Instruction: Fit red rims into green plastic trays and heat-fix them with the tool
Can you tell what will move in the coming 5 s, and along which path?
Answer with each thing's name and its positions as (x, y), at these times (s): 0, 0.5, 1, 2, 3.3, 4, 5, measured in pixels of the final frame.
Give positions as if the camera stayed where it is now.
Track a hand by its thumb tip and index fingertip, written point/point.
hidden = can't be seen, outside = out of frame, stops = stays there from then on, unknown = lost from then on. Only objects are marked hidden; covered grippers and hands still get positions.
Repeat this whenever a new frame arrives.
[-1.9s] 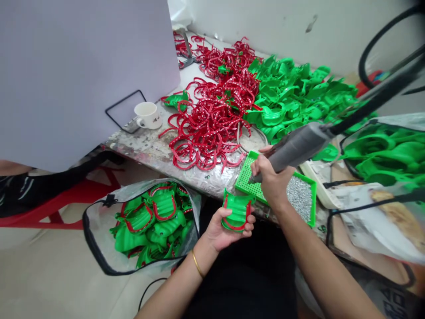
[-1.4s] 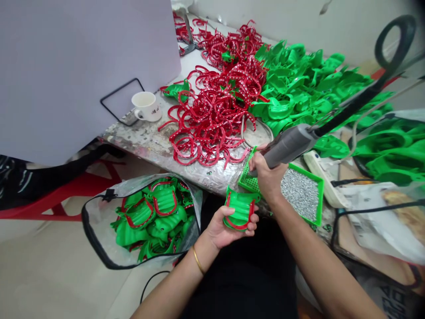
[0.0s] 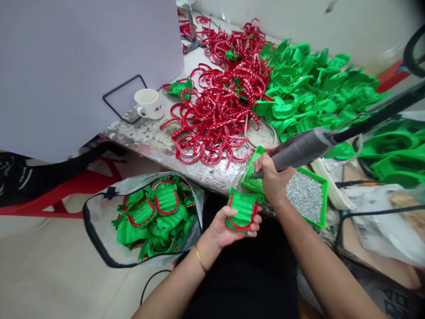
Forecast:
grey corded electric tool: (300, 149) (300, 150) (312, 146) (304, 155) (298, 150) (321, 161) (303, 176)
right hand: (263, 154)/(266, 150) (262, 155)/(265, 151) (268, 151)/(272, 148) (264, 157)/(269, 153) (259, 155)/(263, 152) (256, 171)/(262, 164) (253, 174)/(258, 168)

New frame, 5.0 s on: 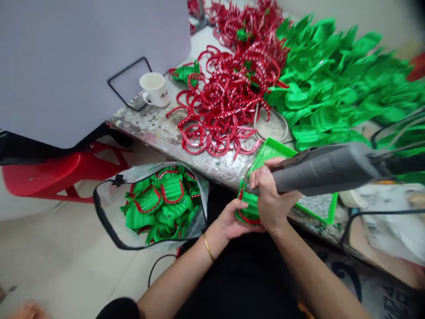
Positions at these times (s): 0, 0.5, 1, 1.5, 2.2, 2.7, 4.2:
grey corded electric tool: (322, 170) (330, 135) (317, 135) (317, 135) (323, 137) (319, 138) (369, 224)
left hand: (245, 206)/(259, 203) (247, 205)/(272, 205) (247, 206)/(271, 205) (246, 206)/(271, 205) (246, 206)/(270, 205) (245, 207)/(270, 206) (248, 208)/(261, 202)
right hand: (265, 166)/(270, 160) (279, 143)/(283, 139) (273, 142)/(276, 140) (273, 143)/(277, 140) (275, 143)/(279, 141) (272, 145)/(276, 143) (281, 206)/(288, 198)

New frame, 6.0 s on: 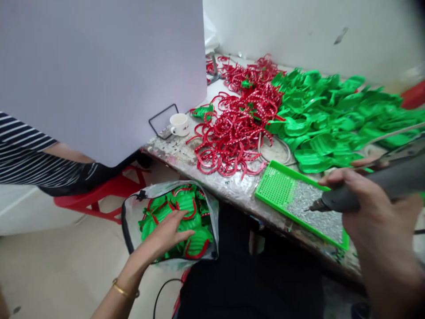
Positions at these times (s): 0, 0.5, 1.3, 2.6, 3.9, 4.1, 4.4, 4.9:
grey corded electric tool: hidden (416, 157) (400, 126) stops
green plastic tray: (296, 125) (296, 125) (259, 172) (230, 206) (234, 186) (239, 185) (244, 189) (246, 197)
red U-shaped rim: hidden hidden hidden (246, 160) (256, 177) (249, 188) (253, 193) (257, 206)
left hand: (195, 231)/(192, 212) (289, 136)/(290, 125) (268, 165)/(267, 165) (227, 203)/(245, 201) (233, 186)/(243, 181) (234, 182)/(244, 180) (239, 187)/(250, 183) (250, 205)/(254, 194)

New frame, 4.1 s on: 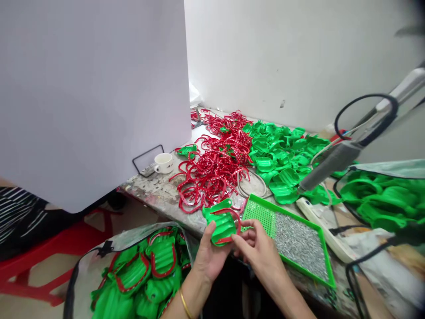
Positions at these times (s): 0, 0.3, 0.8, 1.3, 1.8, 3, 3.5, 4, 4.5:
green plastic tray: (222, 222) (227, 228) (230, 238) (224, 235) (230, 236) (233, 236) (233, 237) (234, 238) (236, 243)
red U-shaped rim: (231, 225) (235, 231) (241, 246) (241, 243) (240, 247) (242, 243) (242, 244) (242, 245) (244, 248)
left hand: (216, 221)/(226, 217) (221, 225)/(231, 220) (233, 245)/(236, 231) (215, 241)/(234, 229) (228, 253)/(243, 231) (247, 262)/(241, 232) (247, 263)/(241, 234) (244, 261)/(242, 238) (245, 264)/(246, 245)
right hand: (234, 233)/(239, 228) (247, 222)/(244, 210) (242, 226)/(241, 229) (250, 232)/(248, 234) (247, 238)/(245, 239) (247, 244)/(247, 245) (246, 245)/(247, 248) (246, 248)/(248, 251) (246, 254)/(248, 255)

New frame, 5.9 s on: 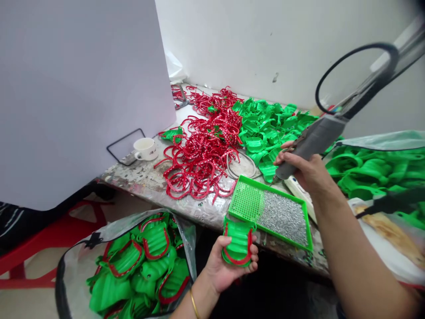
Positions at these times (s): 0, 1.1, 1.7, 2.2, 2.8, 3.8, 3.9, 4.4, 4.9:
grey corded electric tool: (313, 144) (270, 154) (280, 163) (290, 199) (288, 210) (273, 150) (271, 151) (269, 152) (256, 176)
right hand: (282, 155)/(283, 146) (253, 160)/(254, 160) (266, 164)/(267, 164) (262, 201)/(264, 198) (262, 209)/(266, 210) (255, 157)/(256, 157) (254, 158)/(255, 158) (255, 158)/(256, 158) (244, 181)/(246, 179)

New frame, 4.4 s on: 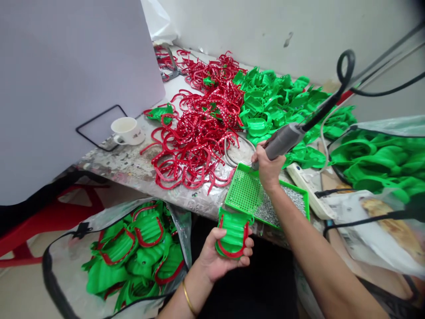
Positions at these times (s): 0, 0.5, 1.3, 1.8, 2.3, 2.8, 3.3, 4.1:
grey corded electric tool: (282, 143) (294, 175) (271, 194) (300, 173) (280, 143) (276, 144) (302, 142) (306, 240)
left hand: (225, 231)/(250, 233) (225, 234)/(250, 233) (225, 235)/(241, 235) (224, 233)/(248, 233) (225, 232)/(250, 233) (224, 232)/(250, 232) (224, 233)/(251, 232) (228, 235)/(240, 231)
right hand: (258, 145)/(259, 145) (245, 180)/(248, 176) (226, 199)/(230, 196) (247, 177)/(250, 173) (254, 147)/(254, 147) (251, 149)/(251, 148) (262, 150)/(264, 150) (244, 239)/(246, 232)

